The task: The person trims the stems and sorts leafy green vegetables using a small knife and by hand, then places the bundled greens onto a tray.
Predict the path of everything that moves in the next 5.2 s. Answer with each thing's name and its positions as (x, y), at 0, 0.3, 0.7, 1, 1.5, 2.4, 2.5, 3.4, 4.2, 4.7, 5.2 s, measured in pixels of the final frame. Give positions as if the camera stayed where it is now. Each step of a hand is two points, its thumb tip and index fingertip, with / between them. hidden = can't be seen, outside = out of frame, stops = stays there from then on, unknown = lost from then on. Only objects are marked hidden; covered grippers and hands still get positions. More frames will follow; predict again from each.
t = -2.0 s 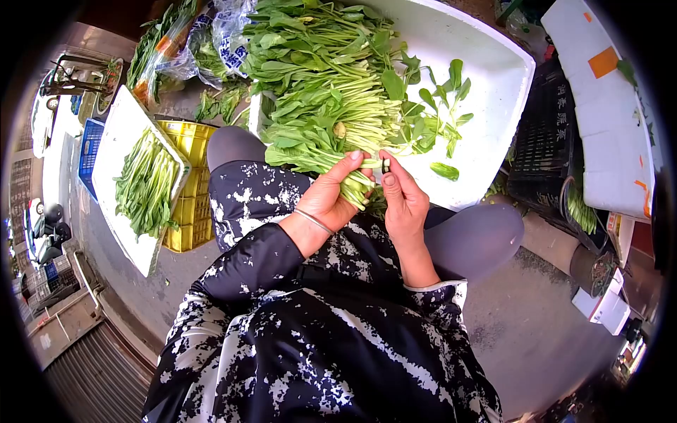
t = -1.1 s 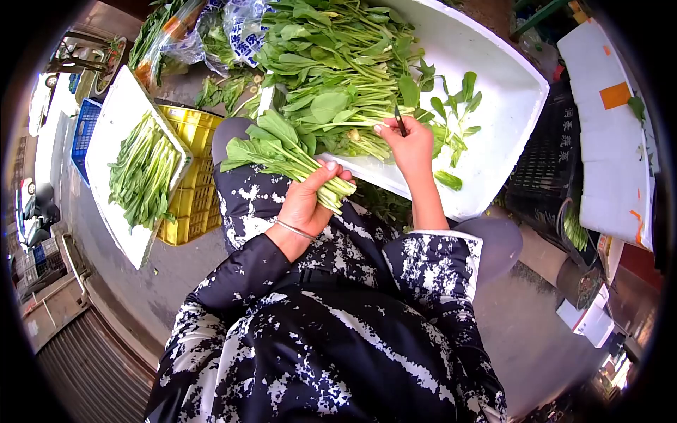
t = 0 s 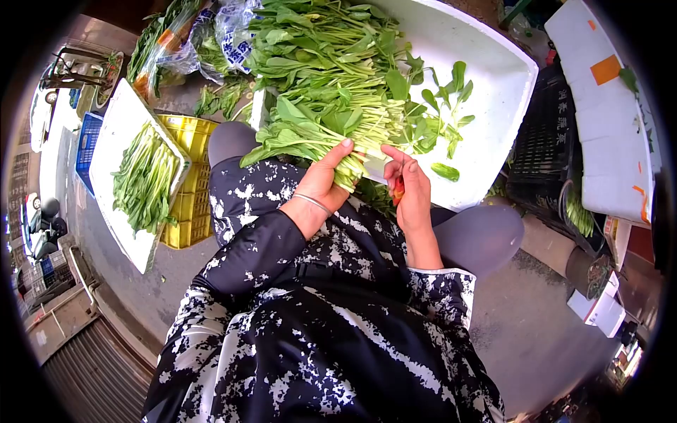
small knife with orange handle: (396, 185) (379, 167) (439, 182) (397, 174) (384, 182) (345, 173) (364, 165) (401, 126) (388, 105) (455, 138) (392, 183)
large bunch of leafy greens: (309, 145) (311, 148) (309, 146) (304, 142) (295, 161) (287, 171) (284, 165) (266, 150) (261, 144) (291, 146) (328, 145)
single leafy green stalk: hidden hidden hidden hidden hidden hidden hidden hidden hidden (364, 85) (340, 134)
left hand: (349, 141)/(353, 144) (351, 143)/(355, 145) (349, 147)/(351, 149) (351, 161)/(356, 151) (319, 181)/(341, 172) (316, 206)/(320, 201) (314, 206)/(320, 198) (287, 181)/(294, 157) (283, 166)/(286, 157) (319, 181)/(324, 165) (369, 157)/(374, 153)
right hand: (393, 162)/(384, 152) (379, 169)/(379, 146) (459, 156)/(455, 146) (377, 172)/(368, 169) (354, 200)/(349, 174) (324, 183)/(322, 183) (341, 177)/(345, 171) (393, 126)/(394, 118) (380, 114)/(388, 111) (405, 125)/(416, 116) (402, 182)/(401, 166)

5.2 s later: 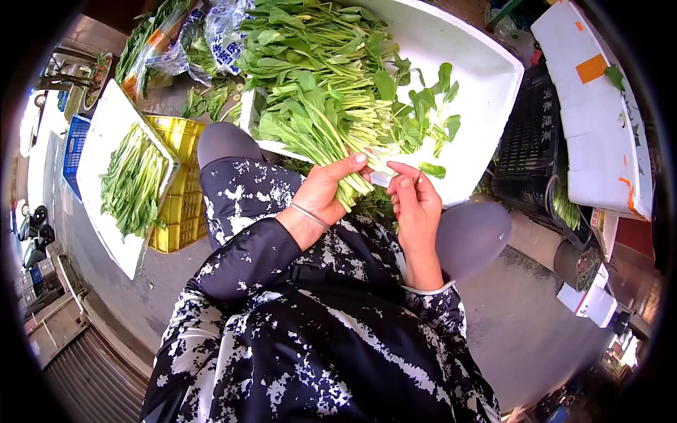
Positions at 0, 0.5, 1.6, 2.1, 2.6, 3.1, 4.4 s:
small knife with orange handle: (384, 180) (389, 167) (373, 101) (414, 107) (400, 165) (386, 159) hidden
large bunch of leafy greens: (320, 143) (317, 148) (231, 142) (238, 148) (307, 127) (327, 133) (253, 143)
long leafy green stalk: hidden hidden (321, 104) (324, 86) (327, 120) (341, 124) hidden
left hand: (362, 154)/(366, 151) (363, 154)/(367, 156) (259, 149)/(259, 136) (272, 156)/(270, 146) (348, 132)/(356, 133) (364, 133)/(372, 137) (280, 152)/(286, 144)
right hand: (394, 179)/(393, 164) (386, 175)/(394, 154) (363, 110)/(365, 104) (384, 106)/(387, 95) (371, 159)/(377, 135) (388, 167)/(401, 130) (379, 128)/(382, 128)

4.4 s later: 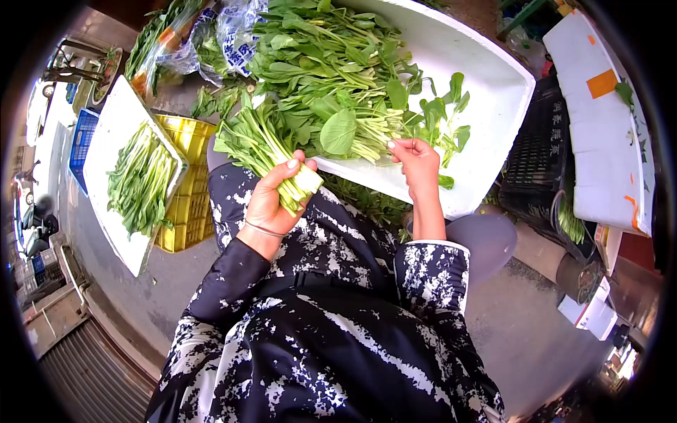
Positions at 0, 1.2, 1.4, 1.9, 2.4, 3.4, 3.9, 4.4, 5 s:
small knife with orange handle: hidden (434, 176) (403, 211) (396, 175) (420, 174) (479, 173) (502, 173) (397, 185) (361, 144)
large bunch of leafy greens: (264, 151) (332, 143) (334, 141) (334, 143) (331, 146) (346, 181) (350, 177) (352, 165) (87, 141)
left hand: (291, 161)/(298, 154) (371, 153)/(379, 150) (368, 150)/(376, 148) (368, 157)/(373, 156) (361, 167)/(368, 158) (351, 229)/(359, 199) (345, 231)/(358, 200) (356, 230)/(370, 189) (106, 115)/(113, 109)
right hand: (390, 139)/(394, 140) (413, 174)/(407, 165) (411, 191)/(401, 164) (395, 183)/(399, 163) (402, 169)/(400, 156) (368, 184)/(379, 174) (494, 155)/(489, 155) (369, 193)/(375, 194) (339, 150)/(342, 142)

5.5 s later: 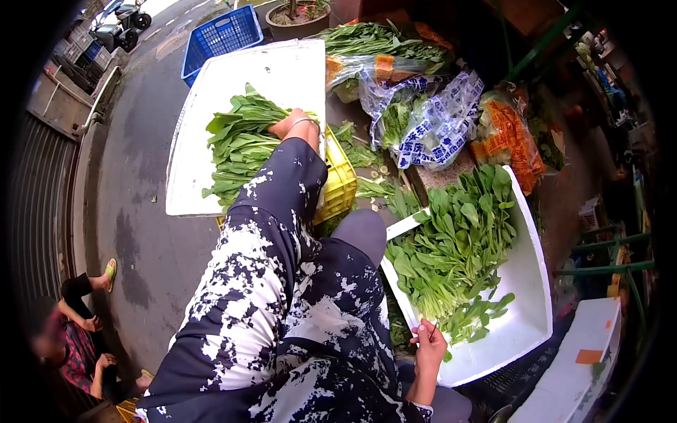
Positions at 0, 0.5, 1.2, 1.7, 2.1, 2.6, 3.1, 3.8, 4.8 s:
small knife with orange handle: (433, 331) (436, 332) (444, 332) outside (485, 409) (504, 389) (513, 377) (495, 339) (499, 340)
large bunch of leafy greens: (259, 118) (252, 119) (273, 123) (273, 123) (273, 123) (273, 123) (273, 123) hidden hidden
small bunch of leafy greens: hidden hidden hidden hidden hidden hidden (459, 292) (476, 343) (471, 338)
left hand: (296, 112)/(277, 125) (286, 122)/(284, 132) (295, 84)/(284, 67) (285, 120)/(272, 102) (407, 237)/(419, 224) (444, 299)/(455, 298) (458, 300)/(469, 293) (498, 331)/(495, 328) (488, 337)/(487, 335)
right hand: (422, 327)/(422, 322) (424, 328)/(425, 322) (434, 327)/(427, 323) outside outside unknown

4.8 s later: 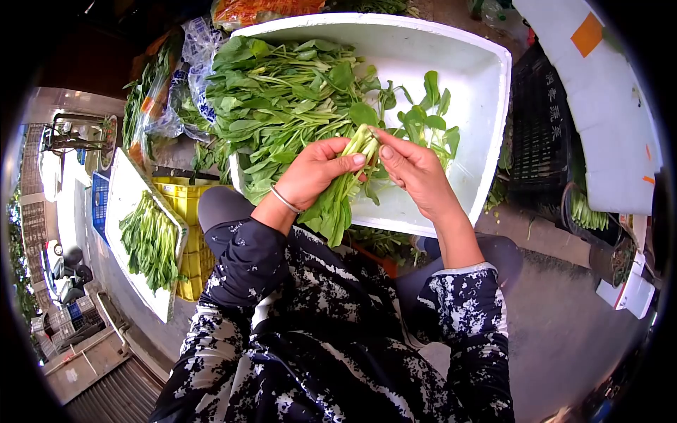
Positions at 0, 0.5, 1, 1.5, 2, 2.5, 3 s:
small knife with orange handle: (379, 144) (390, 124) (409, 126) (421, 116) (407, 139) (405, 156) (428, 131)
small bunch of leafy greens: (341, 185) (340, 185) (340, 190) (340, 189) (339, 195) (339, 192) (307, 174)
left hand: (361, 158)/(371, 154) (365, 159)/(369, 157) (370, 168)/(375, 164) (371, 163)/(374, 161) (369, 167)/(372, 165) (372, 173)/(371, 163) (321, 170)/(315, 159)
right hand: (385, 145)/(374, 128) (396, 140)/(388, 124) (404, 141)/(401, 123) (416, 128)/(426, 115) (390, 159)/(389, 154) (379, 156)/(382, 152) (420, 133)/(419, 132)

